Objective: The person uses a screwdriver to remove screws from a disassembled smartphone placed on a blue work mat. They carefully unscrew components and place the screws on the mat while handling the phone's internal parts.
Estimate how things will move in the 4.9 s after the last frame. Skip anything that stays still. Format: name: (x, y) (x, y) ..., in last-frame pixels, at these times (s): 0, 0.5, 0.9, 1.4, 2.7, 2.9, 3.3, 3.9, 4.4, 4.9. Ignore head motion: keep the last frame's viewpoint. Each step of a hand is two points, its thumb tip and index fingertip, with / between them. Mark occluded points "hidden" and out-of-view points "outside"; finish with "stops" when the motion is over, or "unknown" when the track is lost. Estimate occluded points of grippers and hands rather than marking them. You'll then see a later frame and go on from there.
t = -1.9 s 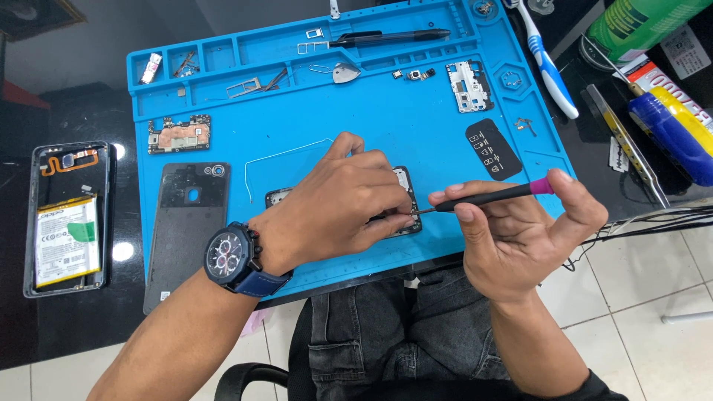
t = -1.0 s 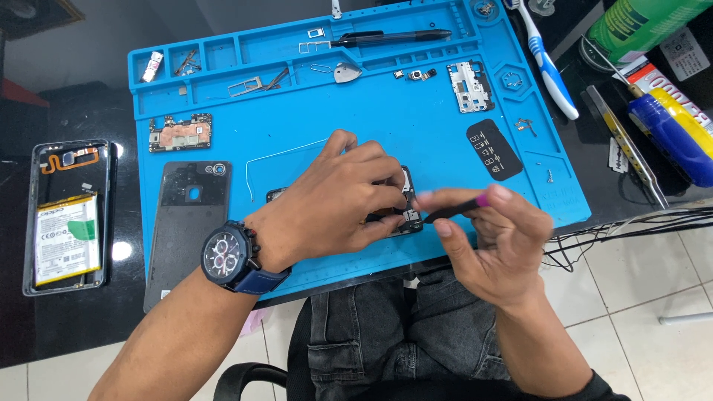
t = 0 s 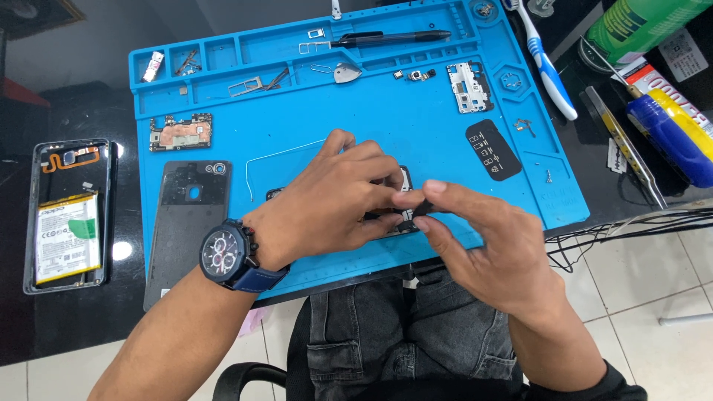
black precision screwdriver with magenta cap: (422, 208) (411, 210) (425, 204) (422, 205) (424, 211) (429, 207) (442, 202) (610, 144) (581, 170) (491, 161)
left hand: (405, 221)/(397, 210) (403, 223)/(389, 216) (403, 219)/(388, 217) (399, 220)/(386, 215) (398, 218)/(389, 219) (403, 221)/(395, 215) (399, 223)/(394, 215) (397, 223)/(392, 215) (406, 225)/(404, 206) (417, 180)/(413, 192)
right hand: (423, 224)/(435, 187) (397, 230)/(422, 206) (406, 219)/(437, 188) (426, 219)/(433, 185) (417, 232)/(436, 192) (414, 226)/(444, 189) (428, 224)/(472, 172) (582, 146)/(670, 120) (554, 165)/(657, 147) (471, 166)/(542, 136)

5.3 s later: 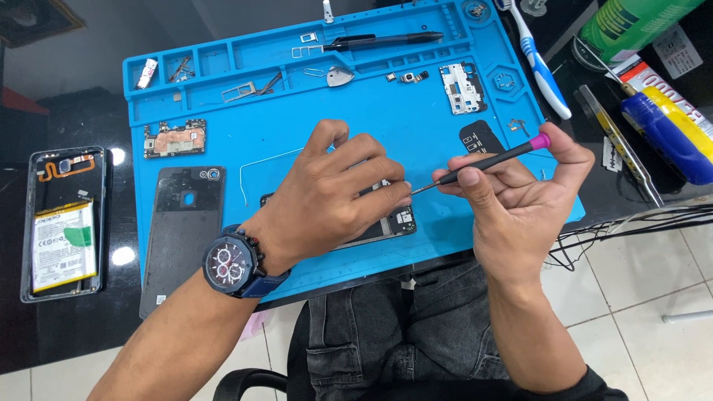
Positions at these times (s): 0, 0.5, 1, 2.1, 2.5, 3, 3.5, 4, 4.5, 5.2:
black precision screwdriver with magenta cap: (482, 165) (492, 178) (487, 198) (452, 197) (444, 199) (453, 203) stops
left hand: (418, 192)/(397, 191) (420, 192)/(395, 194) (421, 195)/(392, 195) (394, 211)/(385, 193) (394, 212)/(382, 197) (391, 221)/(381, 196) stops
right hand: (468, 168)/(536, 137) (469, 185)/(555, 156) (455, 199)/(552, 198) (428, 215)/(488, 168) (424, 220)/(477, 174) (437, 216)/(493, 176) (437, 218)/(488, 188) (436, 219)/(487, 194) stops

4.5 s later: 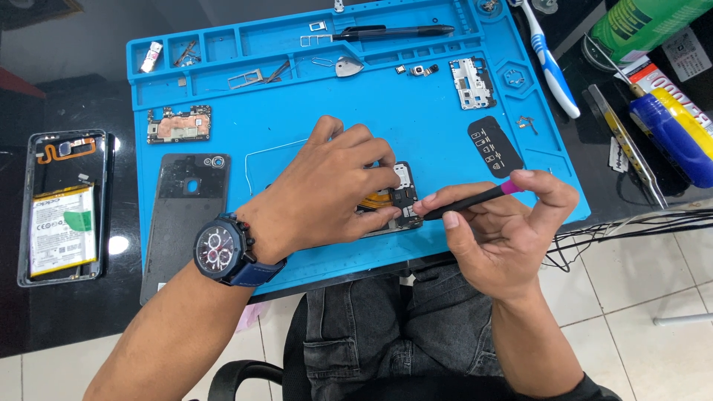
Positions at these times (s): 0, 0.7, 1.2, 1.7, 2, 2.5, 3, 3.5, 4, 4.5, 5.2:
black precision screwdriver with magenta cap: (467, 202) (465, 202) (463, 203) (433, 220) (427, 215) (425, 208) (421, 207) (414, 208) (426, 206) (415, 211) (417, 209)
right hand: (447, 212)/(505, 187) (445, 213)/(504, 188) (443, 217)/(498, 188) (429, 235)/(467, 207) (422, 234)/(445, 194) (410, 226)/(442, 189) (409, 224)/(428, 188) (412, 222)/(424, 186) (408, 224)/(450, 191) (411, 226)/(421, 194) (399, 227)/(428, 201)

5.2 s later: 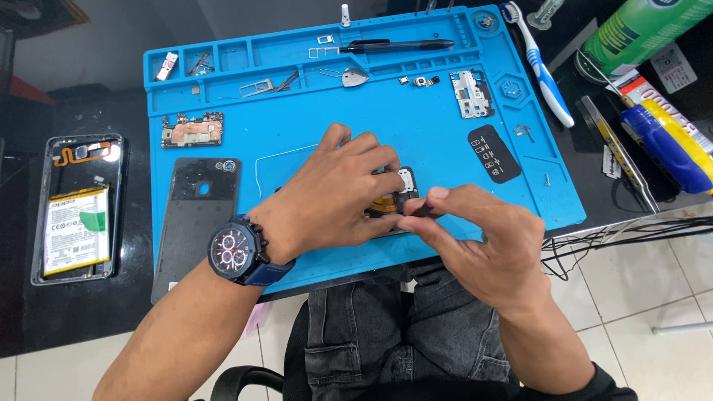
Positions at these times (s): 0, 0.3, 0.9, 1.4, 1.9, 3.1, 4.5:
black precision screwdriver with magenta cap: (421, 211) (412, 212) (416, 216) (424, 212) (427, 209) (431, 200) (416, 210)
right hand: (404, 228)/(432, 202) (412, 227)/(419, 192) (416, 236)/(422, 200) (419, 223)/(442, 194) (419, 224)/(447, 198) (412, 221)/(456, 179) (415, 230)/(424, 188)

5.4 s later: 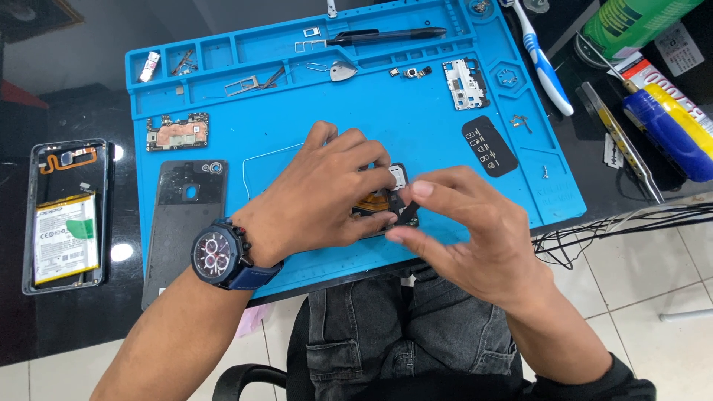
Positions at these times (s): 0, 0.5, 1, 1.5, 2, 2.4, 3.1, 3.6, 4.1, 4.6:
black precision screwdriver with magenta cap: (407, 213) (406, 214) (413, 208) (419, 203) (425, 202) (433, 199) (477, 171) (477, 172) (468, 179) (469, 185)
left hand: (393, 223)/(386, 193) (393, 223)/(383, 193) (393, 223)/(385, 194) (392, 224)/(385, 193) (391, 222)/(383, 193) (389, 213)/(385, 192) (400, 232)/(388, 228) (399, 207)/(381, 199) (400, 208)/(386, 208) (404, 212)/(390, 206)
right hand: (390, 236)/(420, 192) (391, 235)/(412, 195) (412, 226)/(429, 185) (422, 221)/(439, 177) (415, 227)/(448, 174) (418, 223)/(462, 174) (457, 193)/(519, 134) (457, 190)/(522, 135) (448, 192)/(513, 156) (444, 197)/(516, 169)

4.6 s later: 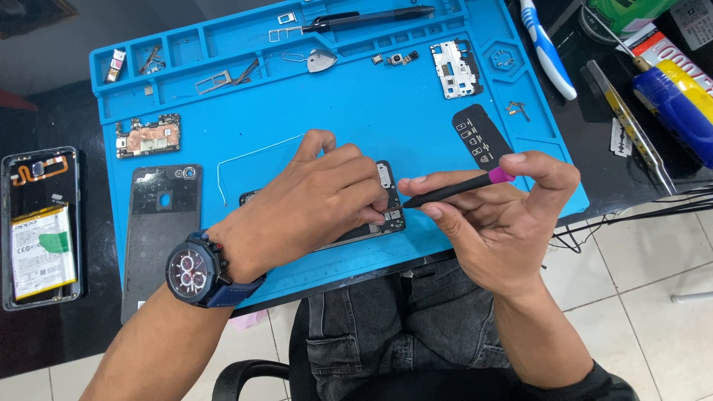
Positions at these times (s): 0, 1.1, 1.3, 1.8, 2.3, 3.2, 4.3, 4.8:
black precision screwdriver with magenta cap: (451, 190) (453, 194) (453, 195) (448, 183) (439, 186) (434, 192) (399, 197) (378, 203)
left hand: (387, 216)/(371, 211) (385, 208)/(370, 203) (385, 209)/(371, 209) (373, 234)/(369, 196) (371, 233)/(370, 196) (371, 237)/(373, 217) (373, 235)/(373, 214) (365, 233)/(363, 216)
right hand: (427, 202)/(501, 174) (428, 203)/(504, 189) (428, 203)/(501, 189) (428, 194)/(498, 160) (421, 201)/(481, 166) (420, 207)/(474, 178) (388, 217)/(409, 169) (383, 214)/(380, 175)

